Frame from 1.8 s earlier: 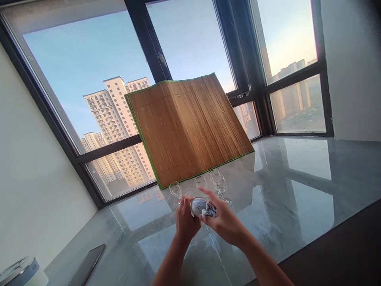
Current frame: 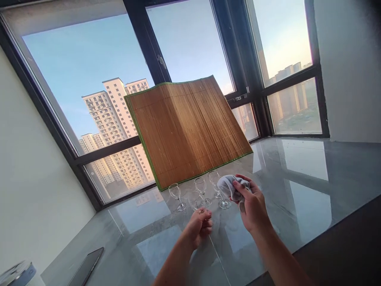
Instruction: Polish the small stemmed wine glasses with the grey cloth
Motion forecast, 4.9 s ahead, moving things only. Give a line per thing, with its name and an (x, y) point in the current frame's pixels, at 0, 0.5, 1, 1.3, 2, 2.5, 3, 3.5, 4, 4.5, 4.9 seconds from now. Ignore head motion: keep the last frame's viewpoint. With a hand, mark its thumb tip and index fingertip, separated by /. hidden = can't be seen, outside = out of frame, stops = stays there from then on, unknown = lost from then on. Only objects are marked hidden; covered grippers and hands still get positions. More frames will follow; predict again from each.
grey cloth: (232, 188) (232, 187) (233, 187) (233, 188) (230, 190) (227, 193) (220, 197) (214, 202) (218, 200) (206, 209) (210, 208)
small stemmed wine glass: (198, 207) (201, 201) (202, 201) (206, 198) (210, 196) stops
small stemmed wine glass: (177, 196) (177, 196) (177, 196) (177, 196) (177, 196) (177, 197) (187, 200) (190, 198) (196, 203) (192, 207) (195, 207)
left hand: (212, 214)/(205, 214) (211, 215)/(207, 204) (211, 222)/(215, 217) (216, 226)/(217, 210) (207, 219)/(212, 208) (179, 201)/(171, 197) (190, 204)/(186, 196) (193, 206)/(190, 195) (197, 210)/(197, 197) (203, 215)/(198, 201) (206, 213)/(202, 204)
right hand: (233, 180)/(235, 176) (234, 179)/(237, 175) (236, 179)/(238, 176) (235, 179)/(237, 175) (231, 182)/(232, 179) (227, 185)/(228, 181) (216, 189)/(219, 185) (209, 195)/(210, 192) (215, 197)/(214, 190) (209, 217)/(203, 189) (209, 215)/(203, 192)

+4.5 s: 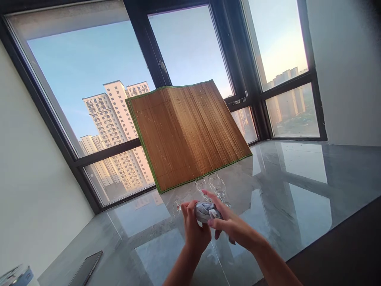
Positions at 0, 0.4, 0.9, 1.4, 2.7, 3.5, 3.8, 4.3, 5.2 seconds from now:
grey cloth: (207, 211) (211, 210) (215, 205) (236, 191) (243, 189) (237, 193) (236, 192) (233, 193) (249, 202)
small stemmed wine glass: (210, 198) (210, 198) (210, 198) (210, 198) (210, 198) (210, 198) (211, 200) (205, 200) (159, 217)
small stemmed wine glass: (193, 210) (196, 209) (197, 208) (200, 205) (217, 211) (215, 214) (215, 212) (209, 211) (161, 227)
small stemmed wine glass: (202, 189) (202, 189) (202, 189) (202, 189) (202, 189) (202, 189) (202, 189) (201, 191) (156, 207)
left hand: (203, 217)/(199, 203) (206, 216)/(203, 206) (203, 213)/(200, 207) (212, 214)/(208, 209) (225, 231)/(220, 209) (225, 231)/(219, 205) (226, 224)/(221, 204) (216, 219)/(217, 205) (171, 232)/(172, 220)
right hand: (210, 220)/(204, 191) (210, 217)/(204, 195) (207, 211)/(212, 199) (231, 186)/(235, 182) (238, 184)/(244, 182) (231, 188)/(237, 185) (230, 189)/(236, 186) (228, 189)/(234, 186) (242, 206)/(245, 192)

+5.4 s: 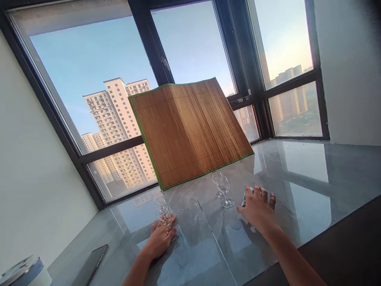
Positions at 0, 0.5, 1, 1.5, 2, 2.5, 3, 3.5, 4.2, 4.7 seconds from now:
grey cloth: (251, 203) (257, 205) (257, 205) (257, 205) (257, 205) (257, 205) (257, 205) (257, 205) (236, 198) (230, 202)
small stemmed wine glass: (167, 222) (167, 222) (167, 222) (167, 225) (167, 226) (167, 226) (166, 229) (165, 228) (158, 217) (212, 203)
small stemmed wine glass: (218, 183) (218, 183) (217, 182) (212, 183) (198, 190) (180, 196) (177, 199) stops
small stemmed wine glass: (224, 191) (224, 191) (222, 190) (218, 192) (204, 199) (183, 207) (179, 207) stops
left hand: (175, 228)/(175, 217) (175, 229)/(176, 216) (176, 229)/(177, 217) (175, 233)/(178, 217) (175, 235)/(178, 217) (174, 236)/(178, 218) (172, 238)/(176, 219) (170, 240)/(174, 221) (165, 227)/(164, 234) (206, 211)/(207, 217)
right hand: (241, 204)/(246, 188) (219, 201)/(231, 185) (220, 191)/(223, 179) (212, 193)/(212, 182) (199, 203)/(199, 189) (179, 211)/(181, 195) (180, 216)/(180, 194) (220, 192)/(221, 178) (245, 205)/(237, 188) (234, 203)/(234, 185)

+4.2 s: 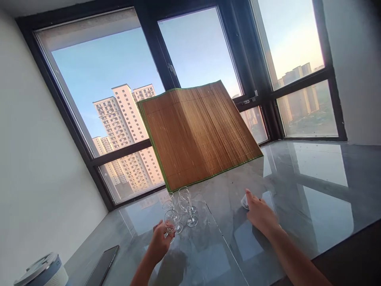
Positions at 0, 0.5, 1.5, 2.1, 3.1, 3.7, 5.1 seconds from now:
grey cloth: (247, 202) (241, 206) (239, 198) (232, 220) (230, 213) (245, 204) (232, 223)
small stemmed wine glass: (168, 218) (223, 206) (225, 209) (224, 219) (223, 213) (221, 209) (219, 219)
left hand: (175, 229)/(174, 235) (216, 214)/(218, 220) (215, 217)/(219, 207) (215, 218)/(222, 214) (217, 218)/(219, 226) (216, 220)/(219, 220) (209, 224)/(214, 225)
right hand: (257, 209)/(247, 191) (246, 207)/(244, 188) (242, 201)/(245, 179) (241, 225)/(224, 195) (228, 217)/(225, 190) (245, 194)/(255, 188) (231, 220)/(222, 199)

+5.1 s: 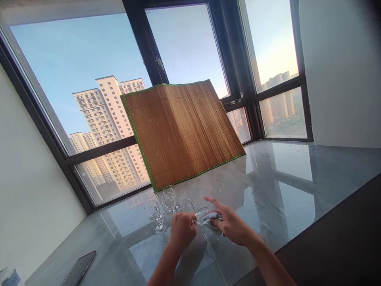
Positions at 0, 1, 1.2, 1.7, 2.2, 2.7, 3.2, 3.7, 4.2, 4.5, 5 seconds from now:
grey cloth: (211, 221) (204, 225) (205, 223) (227, 202) (228, 204) (227, 202) (220, 213) (206, 213) (204, 209) (215, 205) (208, 221)
small stemmed wine glass: (201, 217) (184, 196) (183, 198) (194, 192) (197, 188) stops
small stemmed wine glass: (170, 207) (170, 207) (170, 207) (170, 207) (170, 207) (170, 207) (171, 207) (193, 206) (197, 209) (197, 207) (198, 217)
left hand: (191, 222)/(196, 223) (190, 203)/(191, 201) (189, 203)/(190, 201) (205, 195)/(199, 195) (201, 198)/(194, 192) (180, 213)/(173, 218) (181, 210)/(174, 207) (190, 212)/(191, 209) (197, 220)/(202, 216) (193, 214)/(195, 206) (193, 217)/(199, 210)
right hand: (211, 217)/(204, 198) (199, 210)/(201, 205) (204, 208)/(204, 205) (230, 201)/(225, 187) (228, 209)/(219, 192) (233, 209)/(229, 193) (230, 219)/(219, 196) (211, 218)/(205, 195) (215, 216)/(203, 196) (218, 208)/(214, 191) (210, 224)/(203, 201)

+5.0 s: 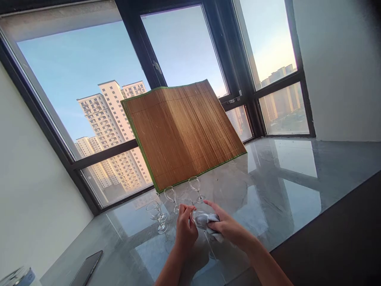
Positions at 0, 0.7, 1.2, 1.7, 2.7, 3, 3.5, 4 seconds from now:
grey cloth: (207, 221) (202, 225) (201, 224) (204, 214) (228, 203) (228, 203) (223, 205) (215, 208)
small stemmed wine glass: (198, 217) (192, 218) (192, 217) (193, 213) (196, 196) (201, 192) (199, 209) hidden
left hand: (193, 217)/(199, 210) (193, 222)/(196, 216) (195, 223)/(197, 216) (194, 218)/(193, 218) (209, 205)/(203, 200) (212, 201)/(207, 195) (199, 216)/(194, 206) unknown
right hand: (209, 224)/(202, 202) (206, 237)/(200, 205) (200, 235)/(200, 202) (202, 220)/(204, 200) (231, 210)/(232, 192) (231, 209)/(231, 193) (227, 211)/(225, 196) (221, 214)/(217, 198)

